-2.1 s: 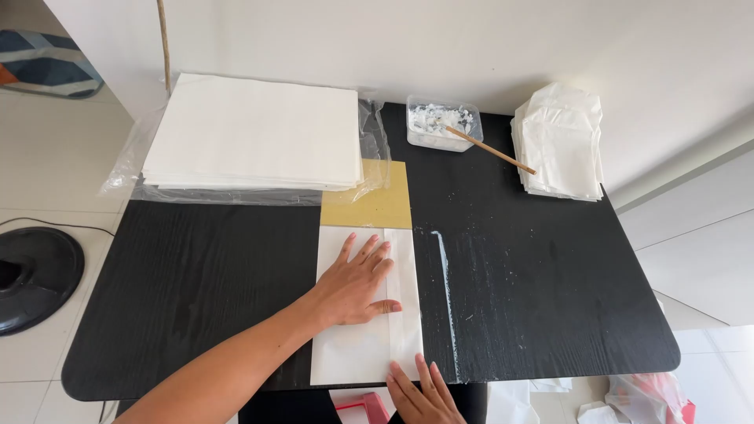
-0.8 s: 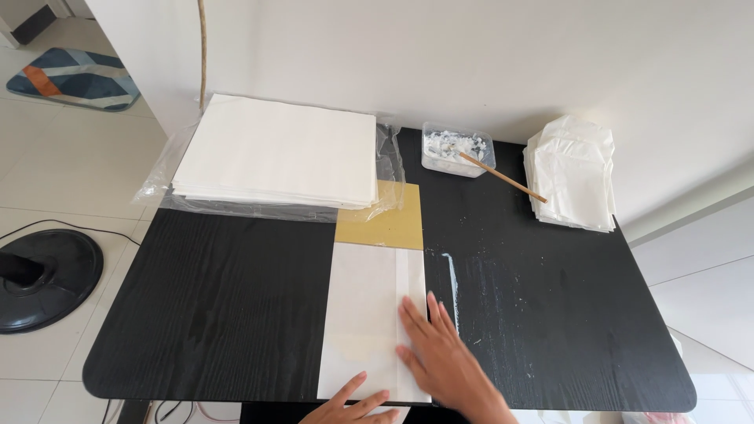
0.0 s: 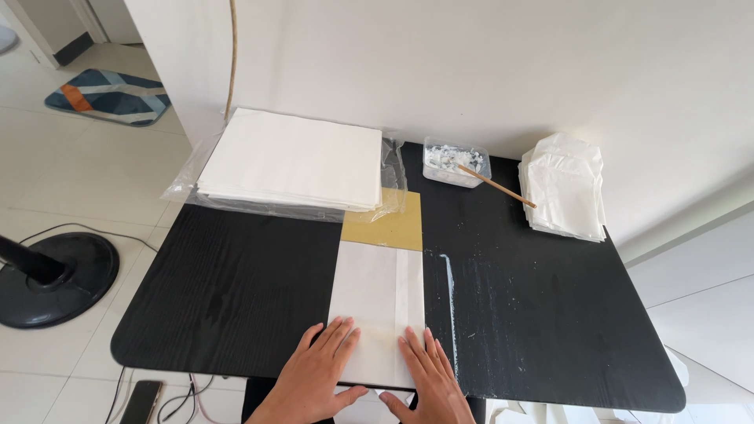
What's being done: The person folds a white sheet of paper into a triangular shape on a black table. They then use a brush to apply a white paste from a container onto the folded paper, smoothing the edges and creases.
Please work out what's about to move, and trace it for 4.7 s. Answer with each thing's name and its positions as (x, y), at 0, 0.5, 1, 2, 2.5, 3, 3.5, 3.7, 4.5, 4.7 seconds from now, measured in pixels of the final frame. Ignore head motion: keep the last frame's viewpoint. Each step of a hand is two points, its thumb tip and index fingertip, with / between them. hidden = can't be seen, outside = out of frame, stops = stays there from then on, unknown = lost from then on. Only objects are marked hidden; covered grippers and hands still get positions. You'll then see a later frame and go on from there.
left hand: (368, 389)/(359, 331) (372, 383)/(358, 340) (339, 364)/(357, 335) (360, 325)/(364, 309) (381, 331)/(383, 308) (393, 329)/(411, 320) (398, 336)/(411, 315) (378, 329)/(398, 304) (362, 329)/(363, 306) (362, 329)/(366, 319)
right hand: (379, 391)/(398, 335) (405, 387)/(404, 348) (416, 387)/(403, 343) (402, 335)/(399, 320) (395, 336)/(393, 319) (394, 345)/(394, 320) (400, 339)/(395, 317) (401, 337)/(396, 319) (406, 328)/(405, 314) (408, 331)/(402, 317)

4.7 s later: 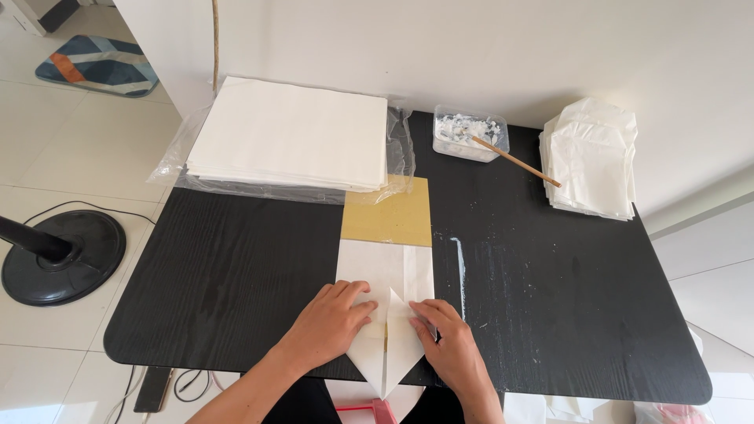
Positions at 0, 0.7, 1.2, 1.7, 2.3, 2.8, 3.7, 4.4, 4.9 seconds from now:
left hand: (367, 318)/(371, 307) (372, 318)/(384, 298) (370, 320)/(382, 287) (389, 304)/(394, 285) (383, 313)/(379, 303) (373, 315)/(382, 296) (382, 320)/(385, 288) (380, 325)/(386, 291) (382, 322)/(385, 281)
right hand: (416, 321)/(410, 305) (409, 322)/(399, 303) (407, 333)/(407, 302) (402, 306)/(396, 308) (396, 298)/(396, 289) (408, 314)/(402, 302) (401, 321)/(395, 298) (396, 314)/(388, 287) (402, 316)/(393, 290)

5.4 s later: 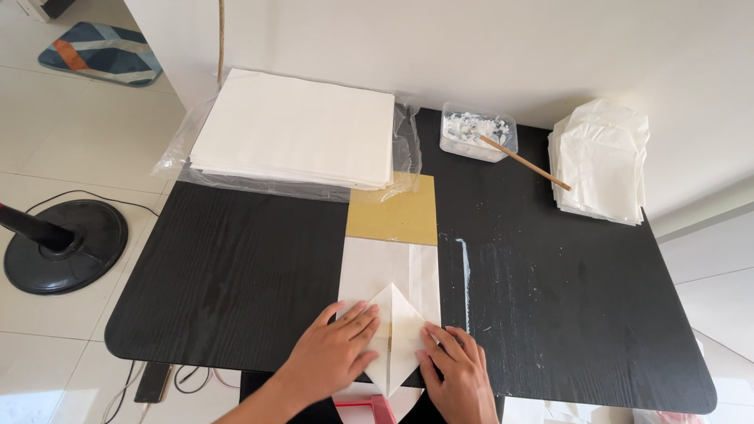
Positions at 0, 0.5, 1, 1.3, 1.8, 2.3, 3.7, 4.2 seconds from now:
white folded paper sheet: (389, 306) (389, 310) (387, 319) stops
left hand: (377, 354)/(381, 319) (379, 396)/(385, 332) (377, 383)/(386, 348) (366, 387)/(358, 382) (361, 371)/(365, 377) (367, 384)/(369, 375) (374, 332)/(368, 313) (369, 323)/(379, 319)
right hand: (421, 355)/(422, 334) (382, 400)/(391, 351) (385, 396)/(379, 384) (405, 389)/(396, 377) (407, 381)/(404, 372) (410, 391)/(411, 381) (414, 331)/(412, 330) (411, 332)/(405, 323)

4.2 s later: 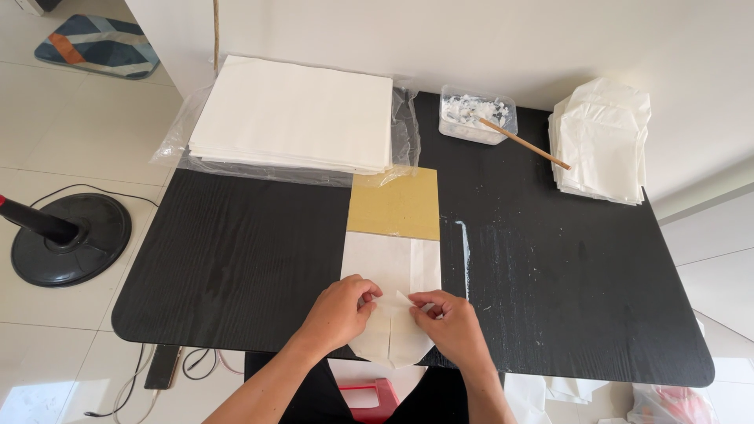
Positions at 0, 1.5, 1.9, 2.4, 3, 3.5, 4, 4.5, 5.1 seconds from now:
white folded paper sheet: (391, 296) (390, 299) (390, 299) (390, 294) (391, 279) (394, 278) (392, 269) (393, 270) (391, 276)
wooden-handled brush: (522, 141) (522, 141) (522, 141) (522, 141) (522, 141) (522, 141) (539, 114) (534, 116) (565, 115)
left hand: (372, 302)/(381, 298) (375, 383)/(391, 334) (379, 375)/(392, 335) (387, 337)/(392, 311) (390, 307)/(392, 290) (380, 299)/(386, 280) (381, 291)/(382, 290) (379, 303)/(384, 291) (379, 296)/(380, 290)
right hand: (413, 310)/(408, 301) (418, 348)/(389, 331) (405, 378)/(388, 331) (400, 347)/(398, 321) (399, 309)/(403, 302) (520, 174)/(530, 174) (543, 114)/(536, 115) (542, 115)/(533, 117) (593, 114)/(569, 120)

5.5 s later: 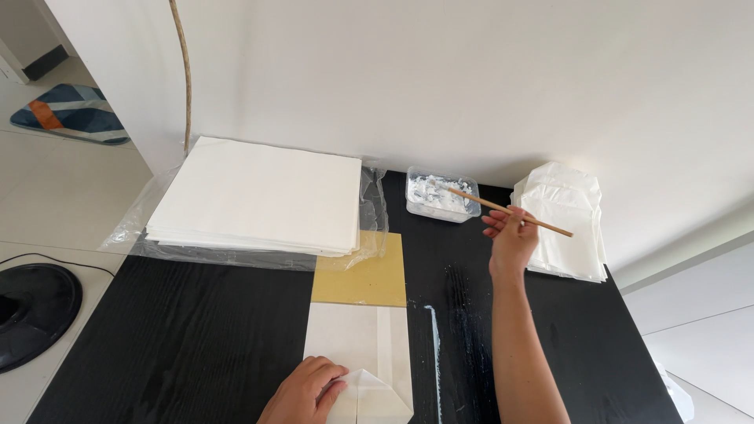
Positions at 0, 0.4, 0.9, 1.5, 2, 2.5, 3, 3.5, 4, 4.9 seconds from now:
wooden-handled brush: (504, 210) (500, 207) (518, 205) (496, 209) (504, 199) (500, 197) (520, 199) (529, 242) (458, 365) (437, 354)
left hand: (344, 384)/(347, 373) (340, 389)/(344, 381) (340, 390)/(345, 381) (337, 387)/(342, 383) (344, 403)/(345, 386) (346, 401)/(348, 386) (340, 385)/(346, 379) (335, 382)/(341, 372) stops
right hand: (520, 210)/(507, 208) (511, 205)/(501, 205) (550, 207)/(527, 210) (509, 211)/(500, 208) (515, 198)/(506, 198) (516, 192)/(504, 198) (552, 194)/(532, 204) (534, 236)/(534, 224) (443, 369)/(433, 361) (416, 355)/(412, 351)

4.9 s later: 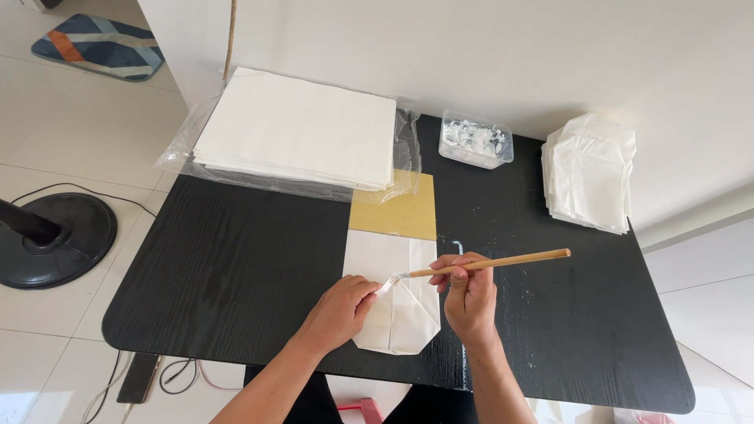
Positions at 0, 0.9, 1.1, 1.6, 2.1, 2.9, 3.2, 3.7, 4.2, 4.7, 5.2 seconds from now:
wooden-handled brush: (481, 265) (501, 280) (485, 282) (515, 279) (483, 282) (482, 287) (488, 289) (469, 290) (486, 291) (487, 297) (522, 324)
left hand: (374, 297)/(382, 289) (373, 297)/(381, 288) (373, 297)/(382, 288) (373, 298)/(382, 289) (376, 303)/(382, 291) (376, 303)/(382, 291) (376, 301)/(382, 291) (376, 302)/(383, 291) (376, 302)/(381, 292) (375, 301)/(381, 292) (372, 310)/(367, 294)
right hand: (460, 267)/(454, 265) (473, 279)/(470, 275) (460, 287)/(457, 285) (490, 280)/(484, 275) (461, 287)/(454, 285) (457, 292)/(455, 288) (453, 289)/(456, 286) (436, 294)/(437, 295) (449, 300)/(453, 293) (442, 292)/(450, 290) (493, 309)/(496, 311)

